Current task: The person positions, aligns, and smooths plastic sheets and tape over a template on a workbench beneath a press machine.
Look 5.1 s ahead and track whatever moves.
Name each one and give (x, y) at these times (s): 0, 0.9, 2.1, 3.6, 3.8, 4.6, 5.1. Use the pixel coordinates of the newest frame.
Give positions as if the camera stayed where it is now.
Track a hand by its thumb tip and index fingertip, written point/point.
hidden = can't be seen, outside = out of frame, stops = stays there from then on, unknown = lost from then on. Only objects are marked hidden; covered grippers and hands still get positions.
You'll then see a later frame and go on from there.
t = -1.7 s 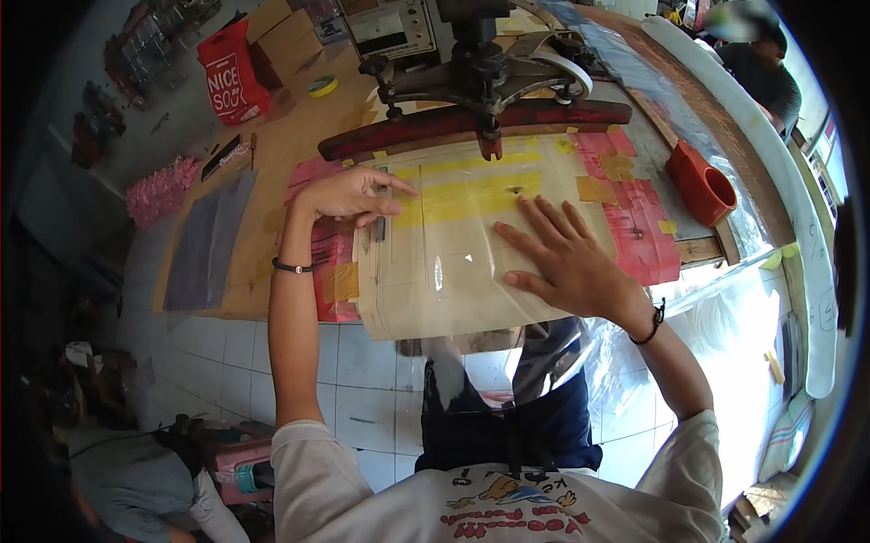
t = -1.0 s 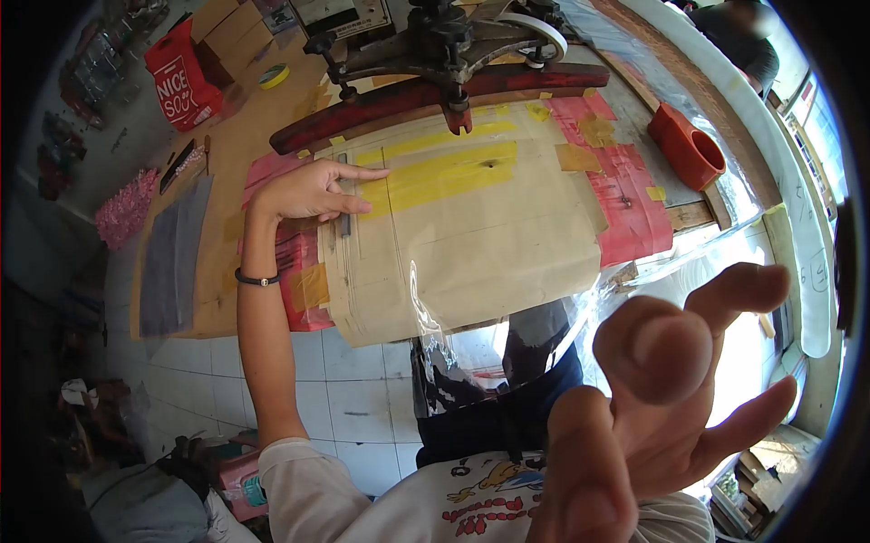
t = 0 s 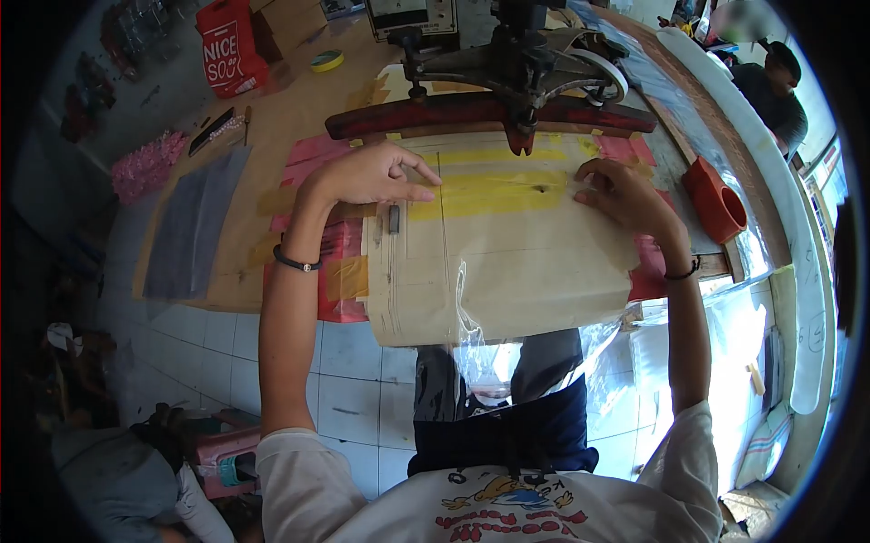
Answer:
clear plastic sheet: (517, 282) (518, 261) (526, 258) (515, 258) (524, 262) (516, 242) (516, 236)
left hand: (431, 202)/(436, 181) (443, 183)/(453, 154) (479, 204)/(491, 172) (436, 168)/(432, 164) (461, 196)/(463, 175) (432, 173)/(419, 164) (428, 171)/(411, 167)
right hand: (581, 201)/(582, 182) (594, 184)/(598, 138) (562, 195)/(550, 165) (611, 164)/(608, 166) (605, 175)/(607, 170) (597, 179)/(610, 173) (597, 156)/(604, 151)

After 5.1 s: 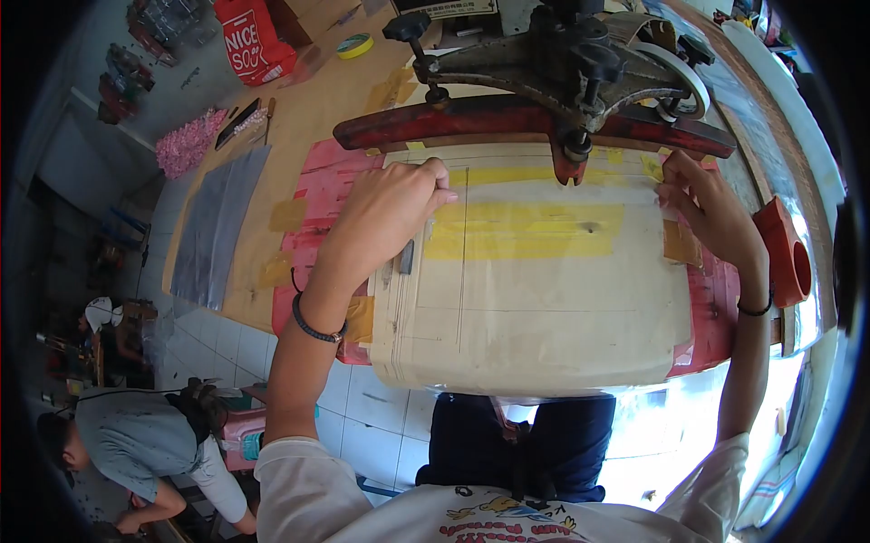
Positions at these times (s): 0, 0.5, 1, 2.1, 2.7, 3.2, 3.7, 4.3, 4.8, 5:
clear plastic sheet: (551, 285) (552, 286) (553, 292) (534, 286) (547, 297) (547, 299) (551, 311) (559, 313) (556, 294) (553, 291)
left hand: (452, 195)/(433, 188) (443, 189)/(439, 173) (488, 253)/(491, 192) (509, 270)/(470, 161) (514, 255)/(462, 157) (511, 245)/(462, 154) (501, 241)/(463, 187) (508, 246)/(473, 200) (513, 287)/(485, 189) (512, 291)/(477, 180)
right hand: (664, 188)/(673, 182) (662, 184)/(662, 170) (638, 233)/(627, 190) (599, 216)/(594, 162) (601, 219)/(602, 162) (598, 217)/(602, 159) (600, 217)/(605, 165) (598, 193)/(605, 171) (644, 202)/(652, 169) (642, 196)/(658, 176)

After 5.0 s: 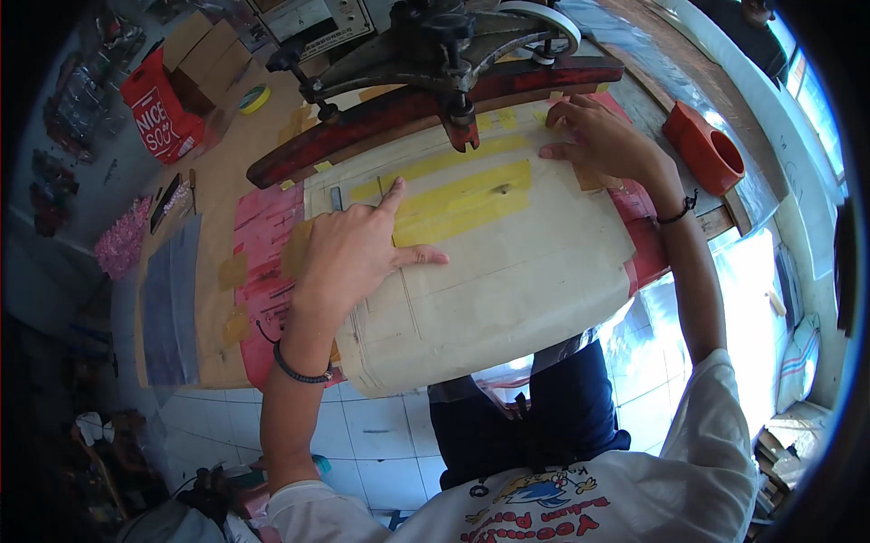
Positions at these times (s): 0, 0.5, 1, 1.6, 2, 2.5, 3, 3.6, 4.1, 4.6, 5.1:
left hand: (450, 269)/(388, 184) (438, 230)/(387, 173) (440, 233)/(370, 182) (441, 221)/(397, 168) (425, 203)/(370, 159) (418, 198)/(364, 158) (411, 192)/(361, 155) (393, 188)/(352, 159) (362, 201)/(342, 170) (357, 206)/(343, 176) (345, 217)/(340, 197)
right hand: (544, 147)/(555, 125) (544, 121)/(552, 120) (553, 119)/(569, 107) (519, 168)/(510, 119) (513, 167)/(511, 119) (517, 167)/(513, 118) (517, 160)/(513, 115) (528, 170)/(517, 123) (528, 170)/(516, 126) (562, 164)/(545, 128) (567, 158)/(569, 155)

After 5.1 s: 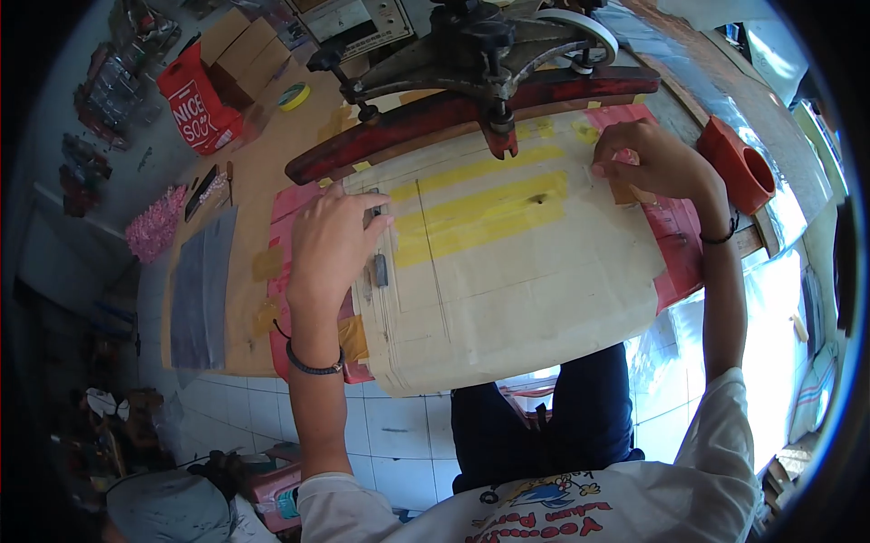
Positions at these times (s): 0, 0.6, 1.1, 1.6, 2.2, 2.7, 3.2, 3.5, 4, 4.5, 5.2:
left hand: (382, 218)/(378, 198) (396, 225)/(382, 213) (411, 233)/(381, 222) (420, 241)/(384, 214) (422, 241)/(379, 238) (424, 245)/(385, 218) (427, 239)/(382, 236) (425, 241)/(381, 238) (425, 245)/(385, 226) (424, 245)/(389, 219) (423, 240)/(381, 237)
right hand: (603, 171)/(604, 168) (595, 203)/(576, 159) (600, 219)/(579, 163) (604, 223)/(580, 162) stops

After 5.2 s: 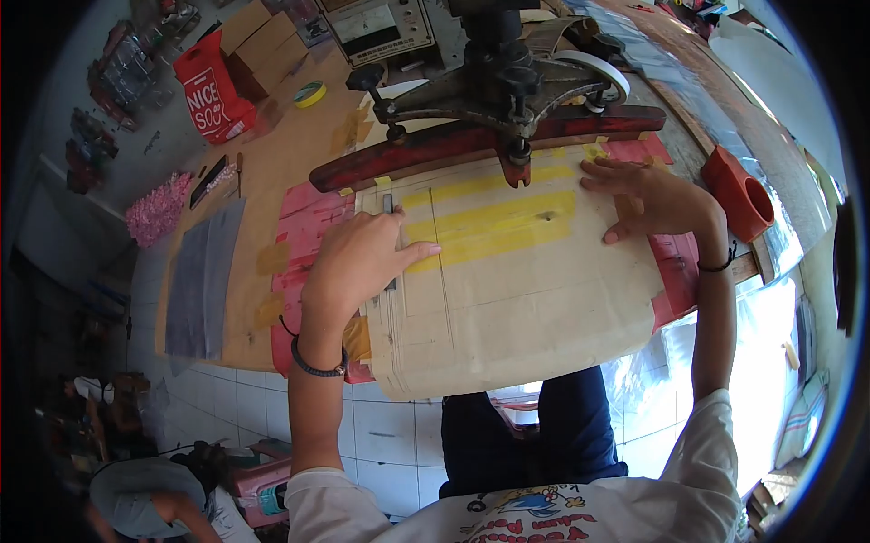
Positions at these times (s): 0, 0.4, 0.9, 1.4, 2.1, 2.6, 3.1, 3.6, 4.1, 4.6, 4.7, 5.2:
red-orange tape dispenser: (738, 194) (738, 194) (738, 194) (715, 170) (434, 479) outside outside outside hidden hidden hidden hidden
left hand: (434, 248)/(392, 242) (425, 237)/(389, 226) (419, 243)/(386, 219) (351, 433)/(347, 428) (467, 528)/(459, 465) outside outside outside (284, 542)/(253, 536) (493, 437)/(469, 406) (484, 427)/(470, 394) (492, 411)/(479, 383)
right hand: (612, 247)/(588, 182) (613, 235)/(587, 179) (705, 137)/(703, 130) (733, 197)/(747, 181) (455, 514)/(468, 494) (453, 456)/(447, 442) (457, 454)/(452, 442) (455, 460)/(451, 449) (462, 459)/(456, 450) (468, 441)/(463, 431) (469, 437)/(463, 424) (480, 430)/(474, 413)

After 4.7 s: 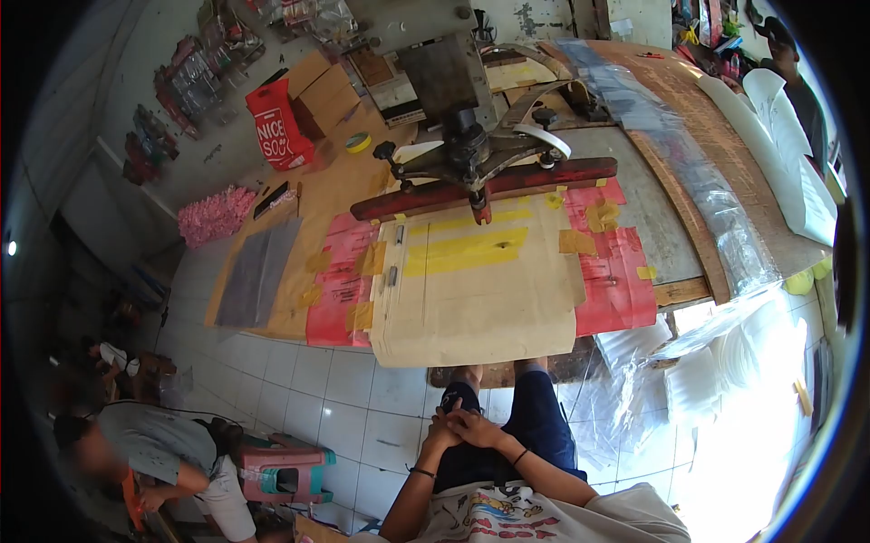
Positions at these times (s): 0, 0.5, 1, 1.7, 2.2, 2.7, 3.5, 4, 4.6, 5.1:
clear plastic sheet: (478, 295) (478, 295) (478, 295) (483, 296) (483, 293) (478, 288) (473, 288) (479, 334) (487, 300) (484, 287)
left hand: (469, 430)/(462, 400) (478, 415)/(470, 391) (426, 355)/(433, 344) (438, 263)/(430, 234) (438, 265)/(432, 235) (440, 263)/(431, 232) (422, 246)/(426, 233) (440, 278)/(430, 253) (415, 255)/(409, 233) (389, 246)/(376, 202)
right hand: (448, 426)/(446, 417) (457, 420)/(457, 408) (516, 292)/(507, 286) (519, 248)/(517, 219) (516, 251)/(518, 222) (507, 255)/(517, 219) (458, 282)/(484, 237) (513, 321)/(519, 276) (552, 240)/(560, 227) (578, 234)/(589, 203)

